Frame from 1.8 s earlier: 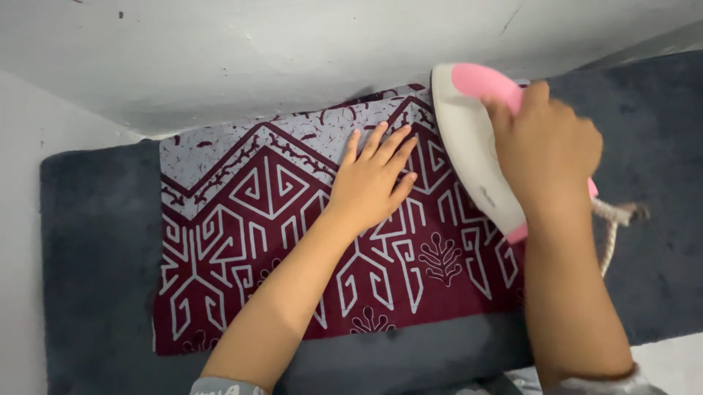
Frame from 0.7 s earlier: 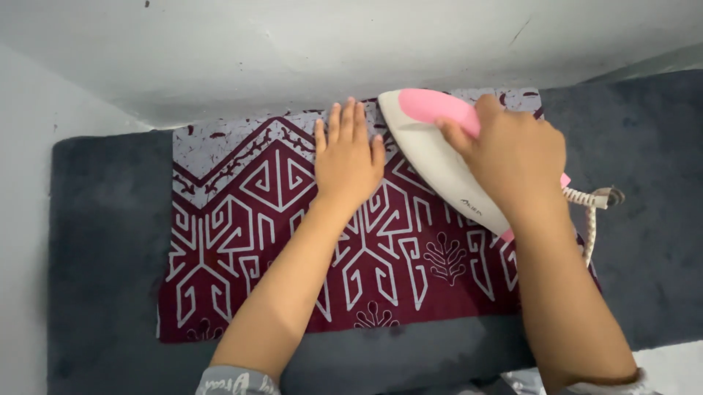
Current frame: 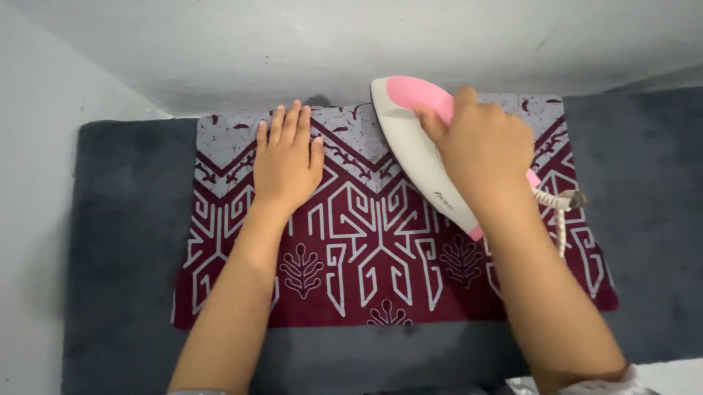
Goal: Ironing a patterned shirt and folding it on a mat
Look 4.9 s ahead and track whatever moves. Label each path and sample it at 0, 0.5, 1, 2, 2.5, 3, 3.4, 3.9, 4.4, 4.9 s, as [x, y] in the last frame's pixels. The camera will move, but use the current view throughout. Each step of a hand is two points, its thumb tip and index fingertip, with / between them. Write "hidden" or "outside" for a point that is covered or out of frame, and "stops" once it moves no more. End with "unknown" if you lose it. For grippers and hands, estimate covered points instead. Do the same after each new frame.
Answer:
pink and white iron: [445, 151] [433, 143] [403, 140] [435, 188] [541, 112] [533, 161] [554, 122] [542, 179] [513, 283] [514, 227]
left hand: [317, 139]/[304, 108] [315, 138]/[301, 107] [290, 130]/[265, 88] [297, 131]/[296, 106] [314, 141]/[310, 117] [312, 145]/[308, 121] stops
right hand: [418, 109]/[463, 115] [405, 112]/[454, 112] [374, 111]/[417, 104] [408, 182]/[438, 167] [525, 79]/[575, 75] [522, 139]/[566, 136] [543, 84]/[591, 85] [533, 150]/[575, 153] [499, 291]/[533, 273] [501, 230]/[524, 208]

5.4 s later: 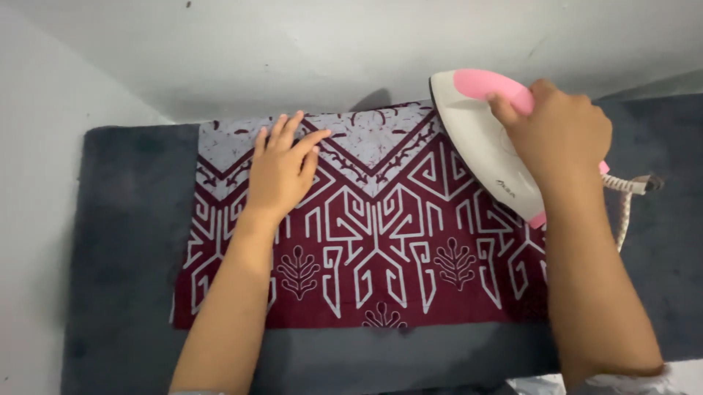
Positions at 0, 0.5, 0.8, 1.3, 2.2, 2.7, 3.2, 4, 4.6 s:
pink and white iron: [507, 140] [415, 140] [383, 134] [345, 141] [296, 113] [289, 188] [281, 258] [329, 112] [321, 253]
left hand: [315, 148]/[325, 133] [311, 148]/[300, 118] [303, 167]/[264, 112] [290, 189]/[240, 118] [260, 231]/[214, 154] [165, 179]/[173, 147] [171, 173]/[180, 152] [209, 181]/[212, 162] [210, 187]/[212, 166]
right hand: [490, 100]/[533, 110] [384, 99]/[428, 105] [346, 104]/[393, 100] [303, 114]/[349, 105] [250, 94]/[296, 77] [250, 193]/[285, 160] [245, 298]/[288, 257] [288, 99]/[332, 75] [288, 282]/[326, 246]

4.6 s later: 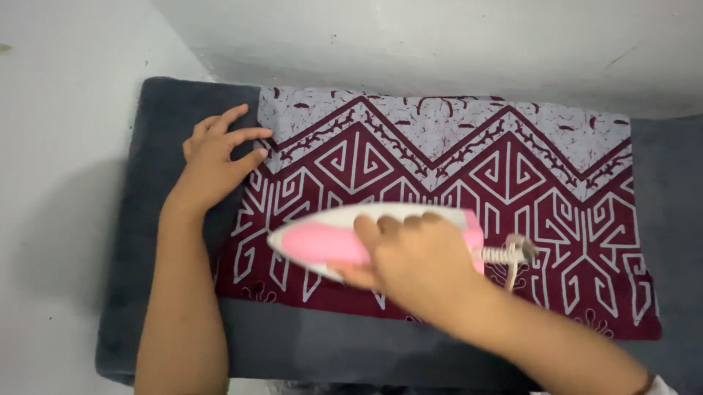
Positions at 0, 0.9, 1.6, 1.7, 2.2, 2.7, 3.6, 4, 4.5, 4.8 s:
pink and white iron: [376, 244] [473, 130] [478, 193] [477, 209] [474, 295] [512, 290] [557, 241] [584, 172] [561, 155] [544, 160]
left hand: [265, 159]/[269, 138] [264, 159]/[268, 139] [263, 159]/[267, 140] [262, 160]/[265, 141] [261, 161]/[264, 141] [262, 160]/[265, 142] [370, 182]/[362, 138] [455, 169]/[442, 126] [459, 154]/[443, 115] [443, 147]/[422, 115]
right hand: [340, 267]/[381, 237] [442, 115]/[484, 98] [457, 183]/[499, 173] [453, 208]/[494, 195] [448, 334]/[482, 300] [491, 314]/[529, 293] [545, 231]/[596, 230] [570, 140]/[632, 153] [548, 107]/[600, 124] [523, 121]/[578, 131]

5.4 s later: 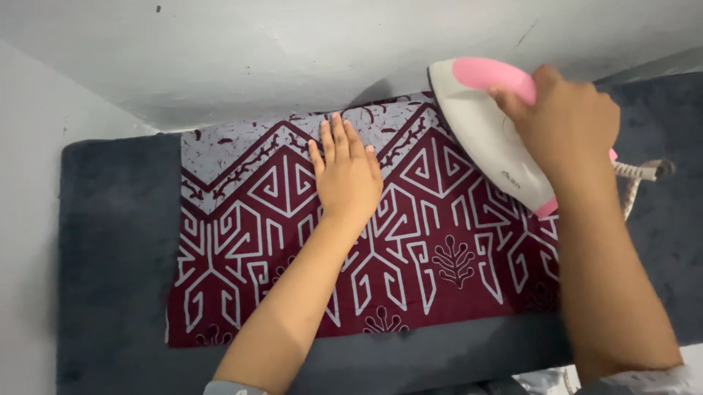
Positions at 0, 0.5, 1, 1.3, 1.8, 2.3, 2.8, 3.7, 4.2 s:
pink and white iron: [511, 129] [495, 149] [496, 120] [470, 152] [417, 122] [392, 121] [349, 157] [313, 141] [276, 178]
left hand: [368, 148]/[342, 122] [362, 150]/[340, 121] [342, 134]/[341, 115] [334, 129]/[328, 111] [296, 133]/[274, 106] [290, 148]/[260, 107] [267, 164]/[231, 108] [210, 185]/[180, 144] [166, 176]/[165, 143]
right hand: [494, 93]/[543, 97] [473, 134]/[522, 125] [476, 81]/[522, 84] [444, 130]/[483, 118] [385, 89]/[433, 89] [355, 90]/[402, 84] [311, 136]/[355, 121] [264, 130]/[311, 115] [230, 172]/[274, 143]

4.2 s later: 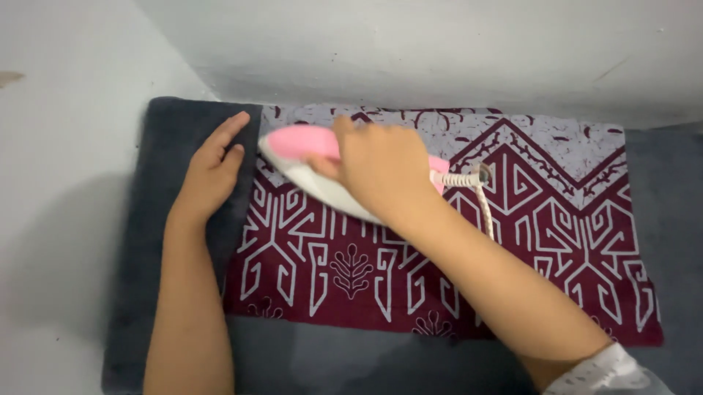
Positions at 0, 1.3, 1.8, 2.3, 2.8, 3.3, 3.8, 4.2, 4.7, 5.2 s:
pink and white iron: [349, 171] [331, 249] [387, 131] [384, 226] [397, 288] [496, 184] [554, 162] [470, 192] [425, 133] [393, 156]
left hand: [240, 150]/[246, 119] [258, 173]/[266, 147] [268, 178]/[268, 149] [264, 183]/[271, 156] [266, 183]/[272, 156] [267, 180]/[273, 156] [264, 182]/[271, 156] [262, 182]/[269, 155] stops
right hand: [309, 157]/[354, 137] [294, 284]/[329, 244] [349, 118]/[391, 102] [351, 234]/[383, 208] [368, 327]/[404, 295] [474, 162]/[511, 157] [543, 125]/[583, 134] [442, 184]/[478, 171] [392, 111]/[432, 102] [354, 141]/[398, 127]

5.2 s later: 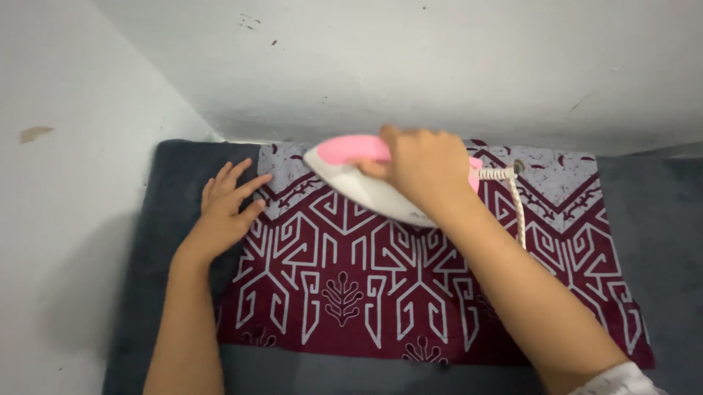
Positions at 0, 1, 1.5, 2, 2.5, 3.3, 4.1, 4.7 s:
pink and white iron: [391, 178] [328, 278] [335, 188] [332, 240] [332, 304] [486, 164] [481, 317] [550, 220]
left hand: [263, 205]/[269, 179] [242, 194]/[251, 172] [236, 191]/[246, 170] [242, 196]/[252, 176] [268, 220]/[270, 186] [267, 218]/[270, 184] stops
right hand: [353, 166]/[395, 150] [289, 308]/[329, 275] [295, 194]/[334, 162] [289, 243]/[335, 224] [294, 342]/[337, 310] [461, 135]/[510, 132] [448, 341]/[488, 316] [525, 198]/[574, 198]

